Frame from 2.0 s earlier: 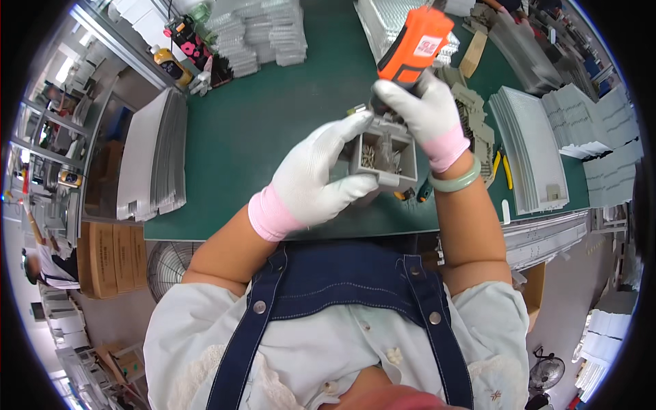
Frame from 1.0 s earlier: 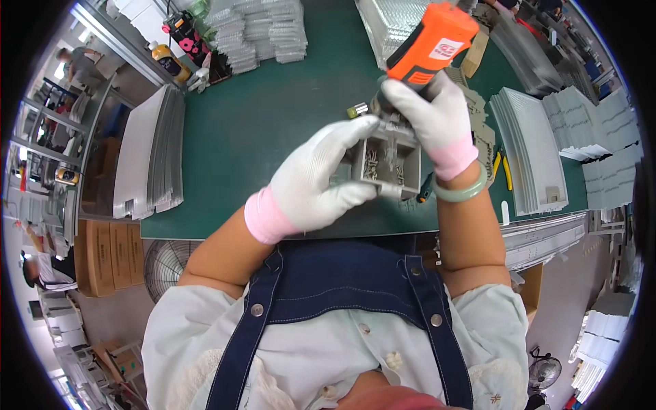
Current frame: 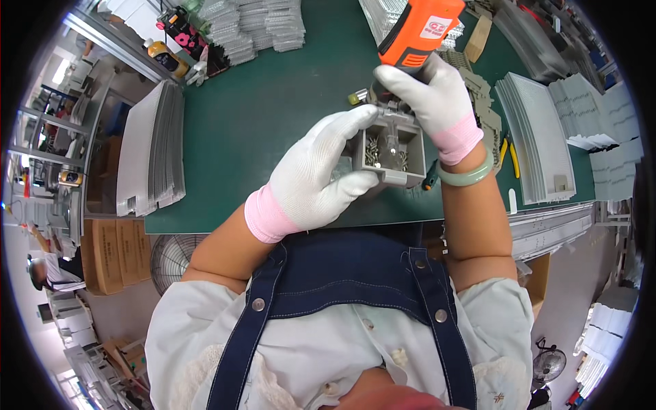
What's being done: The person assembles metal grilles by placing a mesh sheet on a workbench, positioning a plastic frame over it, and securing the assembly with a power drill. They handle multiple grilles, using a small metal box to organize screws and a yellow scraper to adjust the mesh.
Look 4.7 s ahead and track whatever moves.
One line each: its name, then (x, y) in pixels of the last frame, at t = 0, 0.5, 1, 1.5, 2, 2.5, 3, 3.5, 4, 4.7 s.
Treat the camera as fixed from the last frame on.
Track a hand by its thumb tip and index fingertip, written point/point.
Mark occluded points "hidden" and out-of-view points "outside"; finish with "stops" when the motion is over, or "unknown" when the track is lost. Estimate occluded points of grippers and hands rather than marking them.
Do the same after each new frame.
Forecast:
small gray screw box: (392, 149) (395, 152) (398, 146) (399, 150) (407, 139) (406, 130) (406, 146) (406, 146) (390, 136) (399, 144)
orange electric screwdriver: (414, 38) (419, 39) (415, 37) (422, 48) (429, 42) (433, 32) (428, 33) (410, 82) stops
left hand: (377, 188)/(369, 114) (379, 188)/(375, 122) (382, 170)/(376, 113) (387, 189)/(384, 124) (390, 175)/(392, 119) (396, 168)/(388, 106) (392, 189)/(384, 115) (390, 177)/(390, 95) (388, 151)/(392, 107) (383, 167)/(386, 126)
right hand: (379, 75)/(386, 65) (385, 69)/(388, 59) (386, 62)/(388, 56) (396, 79)/(393, 65) (407, 63)/(412, 56) (404, 55)/(410, 47) (399, 64)/(404, 51) (451, 95)/(470, 72) (403, 135)/(401, 133) (409, 152)/(408, 144)

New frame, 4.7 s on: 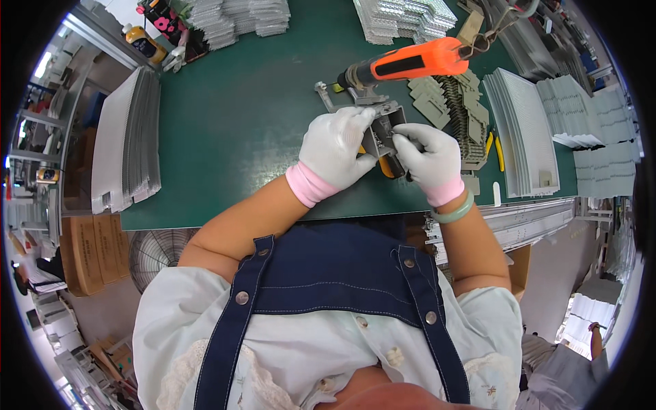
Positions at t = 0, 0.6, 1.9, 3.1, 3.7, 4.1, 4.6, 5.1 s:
small gray screw box: (385, 130) (386, 129) (388, 125) (387, 147) (395, 136) stops
left hand: (367, 153)/(373, 112) (371, 152)/(377, 109) (370, 152)/(373, 109) (378, 160)/(387, 120) (378, 158)/(383, 115) (376, 157)/(380, 116) (376, 155)/(380, 112) (383, 155)/(380, 110)
right hand: (397, 139)/(395, 131) (404, 145)/(412, 143) (392, 135)/(396, 134) (392, 147)/(392, 141) (411, 142)/(410, 141) (410, 147)/(407, 136) stops

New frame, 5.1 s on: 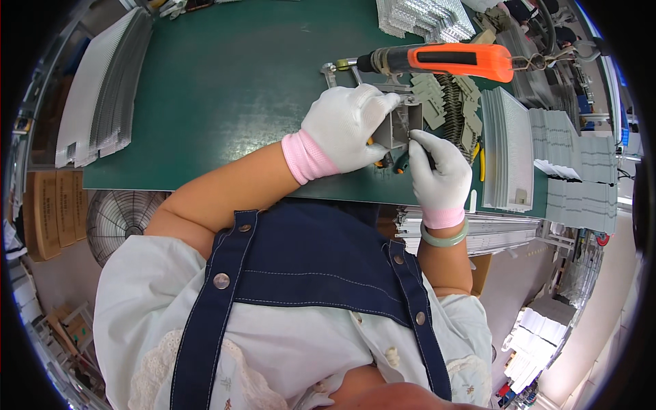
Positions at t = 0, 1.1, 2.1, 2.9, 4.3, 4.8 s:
right hand: (414, 144)/(415, 133) (421, 143)/(420, 134) (407, 156)/(411, 138) (419, 124)/(422, 118) (423, 144)/(413, 127) (423, 154)/(415, 125)

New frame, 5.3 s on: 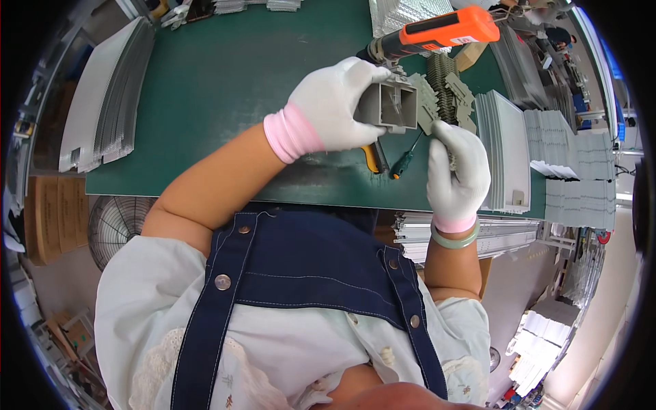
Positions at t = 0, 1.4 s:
small gray screw box: (392, 106) (407, 144)
left hand: (376, 126)/(385, 72) (385, 162)/(402, 120)
right hand: (433, 145)/(436, 124) (422, 157)/(421, 153)

